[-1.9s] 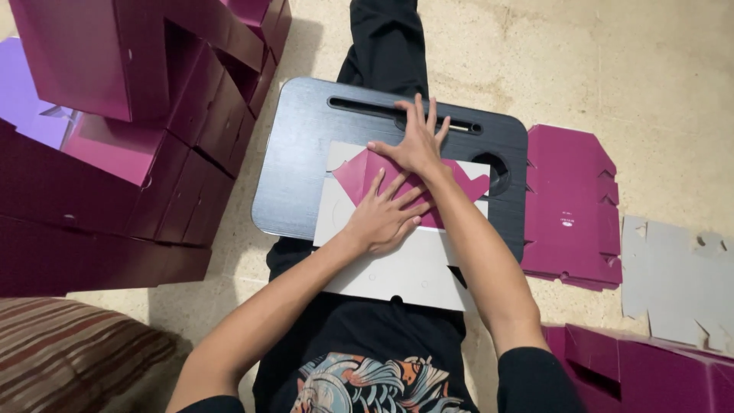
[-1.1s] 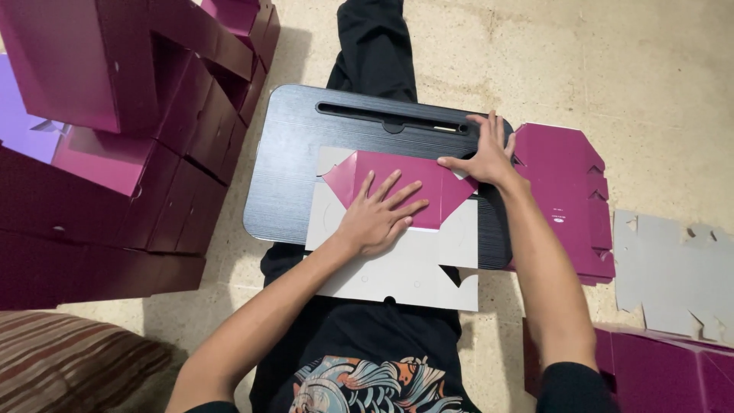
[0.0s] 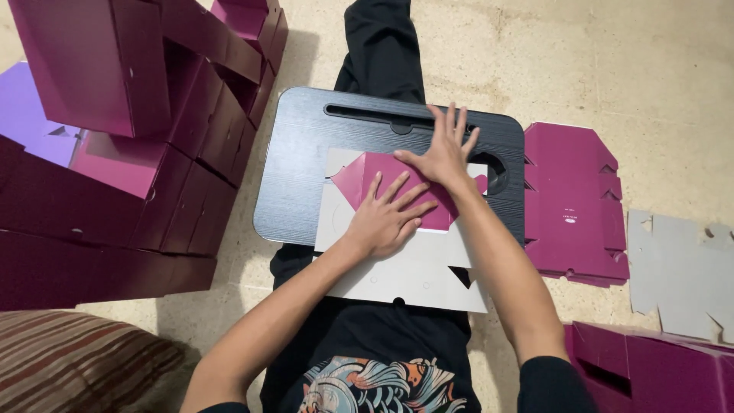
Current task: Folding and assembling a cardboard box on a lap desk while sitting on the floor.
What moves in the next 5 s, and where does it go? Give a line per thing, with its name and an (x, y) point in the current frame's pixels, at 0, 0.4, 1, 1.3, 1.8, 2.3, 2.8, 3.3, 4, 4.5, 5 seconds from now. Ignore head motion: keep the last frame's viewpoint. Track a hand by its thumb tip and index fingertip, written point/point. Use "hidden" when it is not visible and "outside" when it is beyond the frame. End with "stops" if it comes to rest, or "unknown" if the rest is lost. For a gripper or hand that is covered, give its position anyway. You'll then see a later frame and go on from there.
magenta and grey cardboard box blank: (404, 228) (403, 228) (402, 229) (402, 228) (400, 226) (401, 227) (402, 227) (398, 229) (391, 217) (389, 210) (388, 211)
left hand: (419, 221)/(432, 205) (418, 220)/(432, 203) (418, 222)/(432, 204) (419, 222)/(432, 204) (417, 223)/(418, 213) (418, 221)/(430, 203) (419, 224)/(431, 203) (417, 237)/(418, 182) (386, 107)/(394, 72) (421, 208)/(422, 173) (418, 207)/(433, 191)
right hand: (397, 154)/(429, 105) (435, 161)/(472, 118) (439, 162)/(472, 127) (441, 156)/(471, 124) (371, 151)/(399, 108) (437, 161)/(472, 127) (463, 170)/(474, 140) (433, 255)/(453, 226) (427, 271)/(448, 237) (427, 271)/(447, 237) (431, 263)/(447, 238)

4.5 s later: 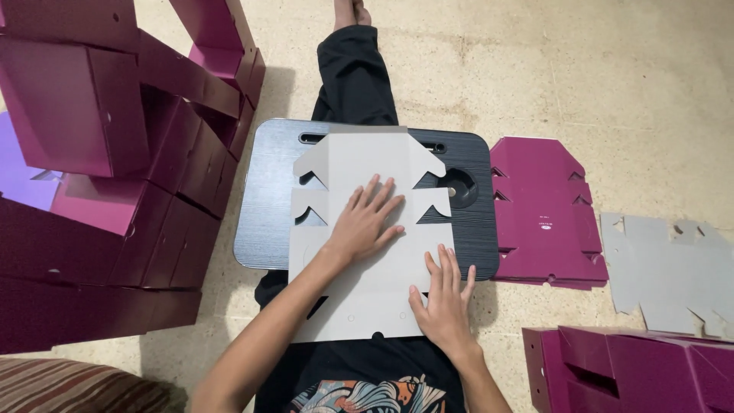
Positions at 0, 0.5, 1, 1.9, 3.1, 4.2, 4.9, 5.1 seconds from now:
left hand: (402, 227)/(401, 193) (400, 226)/(414, 210) (401, 229)/(412, 211) (400, 230)/(413, 211) (392, 212)/(397, 201) stops
right hand: (413, 289)/(430, 255) (416, 281)/(430, 255) (443, 227)/(453, 211) (446, 221)/(448, 202) (412, 189)/(430, 163) (415, 221)/(433, 167) (415, 225)/(429, 173) (413, 227)/(435, 170)

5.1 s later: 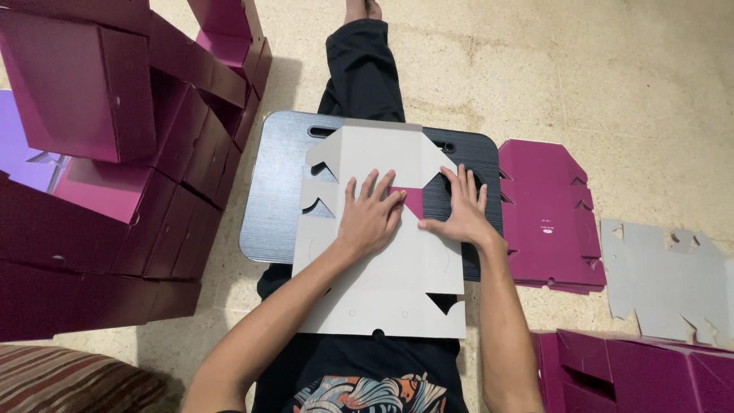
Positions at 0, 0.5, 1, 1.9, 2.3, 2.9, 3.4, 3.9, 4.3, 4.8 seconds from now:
left hand: (400, 208)/(404, 196) (399, 209)/(403, 196) (397, 206)/(401, 196) (399, 207)/(402, 194) (399, 207)/(402, 194) (400, 208)/(405, 195) (382, 179)/(385, 160) (397, 203)/(401, 188) (316, 194)/(297, 178) (331, 198)/(334, 185)
right hand: (418, 225)/(442, 168) (420, 184)/(452, 152) (421, 206)/(445, 160) (420, 217)/(420, 193) (424, 216)/(421, 205) (416, 240)/(424, 228) (377, 255)/(381, 228) (385, 224)/(395, 190) (377, 218)/(391, 187) (378, 214)/(389, 186)

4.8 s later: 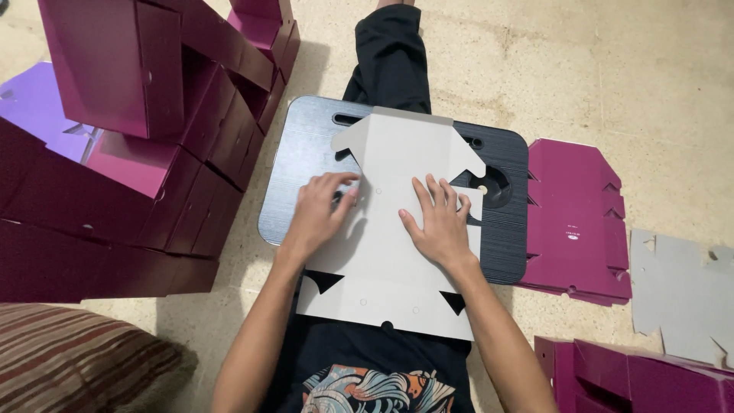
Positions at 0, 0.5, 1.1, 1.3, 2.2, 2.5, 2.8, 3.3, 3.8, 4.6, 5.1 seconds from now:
left hand: (356, 192)/(359, 178) (381, 206)/(382, 201) (366, 195)/(368, 187) (364, 198)/(364, 189) (365, 199)/(366, 188) (363, 206)/(365, 187) (363, 195)/(362, 188) (362, 203)/(362, 186) (364, 202)/(362, 189) (364, 217)/(361, 191) (370, 224)/(364, 196)
right hand: (402, 211)/(414, 182) (396, 200)/(396, 181) (388, 205)/(396, 185) (388, 205)/(397, 184) (387, 204)/(400, 194) (387, 203)/(400, 193) (387, 203)/(400, 193) (387, 203)/(400, 193) (393, 198)/(400, 193) (408, 194)/(402, 186) (408, 193)/(403, 185)

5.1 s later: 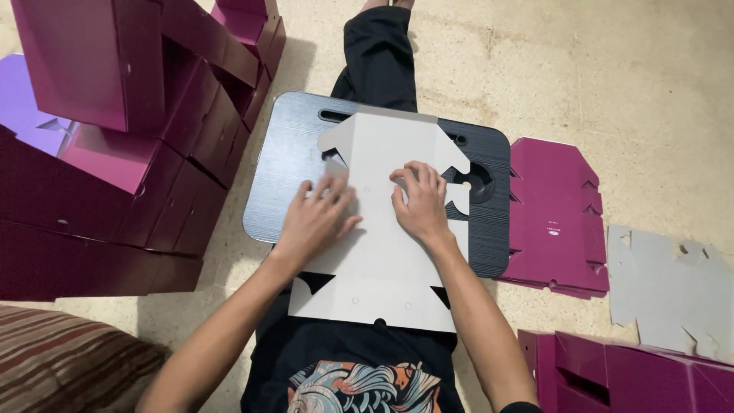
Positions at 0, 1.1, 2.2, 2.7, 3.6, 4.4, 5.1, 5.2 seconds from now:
magenta and grey cardboard box blank: (388, 218) (386, 189) stops
left hand: (358, 219)/(353, 190) (410, 265)/(412, 246) (417, 245)/(423, 225) (393, 212)/(399, 193) (404, 230)/(410, 214) (407, 226)/(414, 201) stops
right hand: (396, 188)/(392, 180) (436, 245)/(458, 225) (454, 259)/(449, 242) (410, 262)/(398, 240) (445, 195)/(448, 178) (426, 184)/(443, 163) (420, 223)/(446, 176) (419, 227)/(446, 180)

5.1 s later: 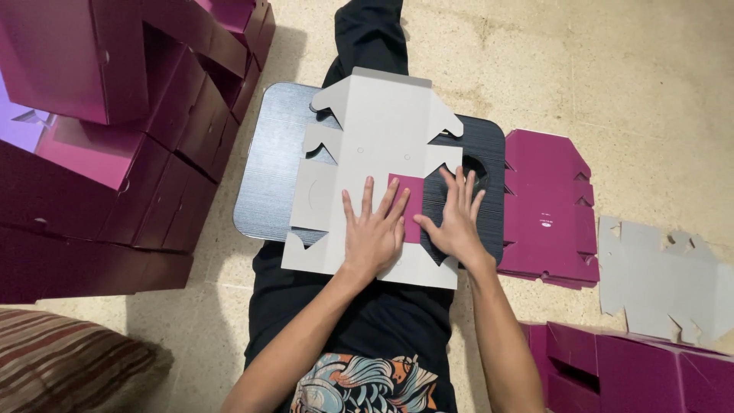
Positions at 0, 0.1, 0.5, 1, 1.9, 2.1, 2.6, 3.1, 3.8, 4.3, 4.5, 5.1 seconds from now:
left hand: (401, 220)/(408, 191) (401, 220)/(409, 190) (402, 220)/(409, 191) (402, 219)/(409, 190) (402, 221)/(409, 192) (403, 221)/(409, 191) (402, 219)/(410, 191) (403, 219)/(409, 191) (403, 219)/(410, 189) (323, 224)/(313, 196) (310, 229)/(288, 201) (304, 221)/(294, 203)
right hand: (416, 218)/(442, 171) (415, 223)/(442, 175) (416, 235)/(430, 183) (415, 232)/(422, 189) (414, 246)/(429, 249) (428, 196)/(441, 183) (422, 179)/(447, 148) (418, 212)/(450, 170) (413, 247)/(447, 196) (343, 274)/(335, 274) (337, 244)/(340, 217) (377, 228)/(398, 198)

